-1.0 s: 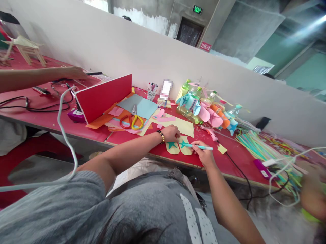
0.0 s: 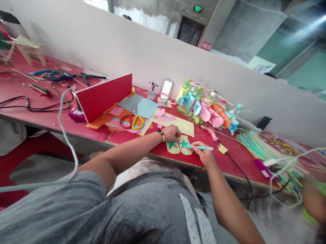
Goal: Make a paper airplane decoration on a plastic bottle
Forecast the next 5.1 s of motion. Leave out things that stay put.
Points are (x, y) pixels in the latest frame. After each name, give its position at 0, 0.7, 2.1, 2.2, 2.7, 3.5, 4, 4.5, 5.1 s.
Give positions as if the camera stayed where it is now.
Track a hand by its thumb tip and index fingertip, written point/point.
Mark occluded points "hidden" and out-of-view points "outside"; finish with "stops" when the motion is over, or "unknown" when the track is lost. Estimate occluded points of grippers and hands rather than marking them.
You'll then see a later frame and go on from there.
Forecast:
teal marker pen: (200, 148) (200, 148) (200, 149) (200, 149) (200, 149) (201, 148) (203, 147) (207, 147) (207, 147)
right hand: (193, 146)/(192, 147) (193, 147)/(191, 147) (193, 147)/(191, 148) (193, 147)/(191, 148) (193, 147)/(192, 149) (194, 146)/(193, 148) (197, 144)/(195, 145) (202, 144)/(201, 145) (201, 143)/(200, 145)

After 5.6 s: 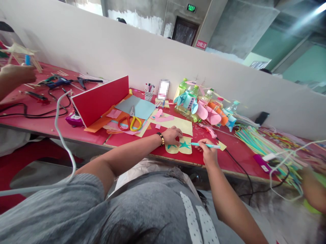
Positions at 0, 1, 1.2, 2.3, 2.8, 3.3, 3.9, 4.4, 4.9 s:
teal marker pen: (205, 145) (210, 143) (212, 144) (212, 143) stops
yellow paper wing with teal star: (185, 146) (187, 135) (185, 126) hidden hidden hidden hidden hidden hidden
pink paper strip: hidden hidden hidden hidden (167, 106) (193, 140) (192, 139) (188, 145) (189, 145)
left hand: (180, 145)/(182, 141) (179, 128)/(177, 129) (176, 122)/(175, 122) (169, 114)/(168, 112) (166, 115)/(165, 113) (188, 143)/(184, 143) (180, 135)/(183, 135) (182, 138)/(183, 136) (182, 143)/(184, 142)
right hand: (199, 142)/(199, 143) (206, 139)/(205, 138) (208, 139)/(206, 138) (208, 139)/(206, 138) (208, 139)/(206, 138) (200, 140)/(203, 137) stops

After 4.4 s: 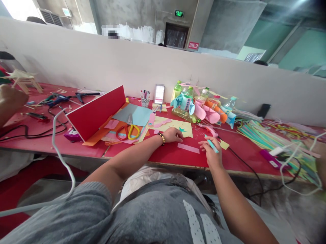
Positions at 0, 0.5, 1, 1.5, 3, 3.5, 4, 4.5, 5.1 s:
left hand: (182, 141)/(183, 140) (183, 147)/(185, 145) (183, 146)/(184, 143) (185, 143)/(183, 141) (184, 139)/(179, 140) (182, 144)/(179, 142) (182, 145)/(185, 144) (186, 148)/(192, 154) (185, 149)/(189, 148)

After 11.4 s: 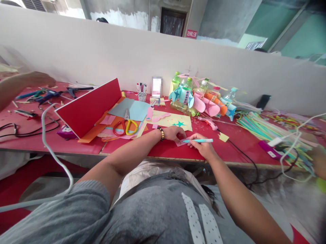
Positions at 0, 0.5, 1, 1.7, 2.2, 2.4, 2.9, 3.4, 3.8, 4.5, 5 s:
teal marker pen: (199, 141) (198, 141) (198, 141) (207, 136) (206, 137) (206, 137) (207, 136) (209, 134) (207, 136) stops
right hand: (190, 140)/(191, 141) (190, 141)/(190, 142) (190, 141)/(190, 142) (200, 132)/(199, 131) (198, 133)/(197, 131) (199, 133)/(198, 132) (199, 133)/(199, 132) (200, 132)/(200, 135) (196, 134)/(198, 136) stops

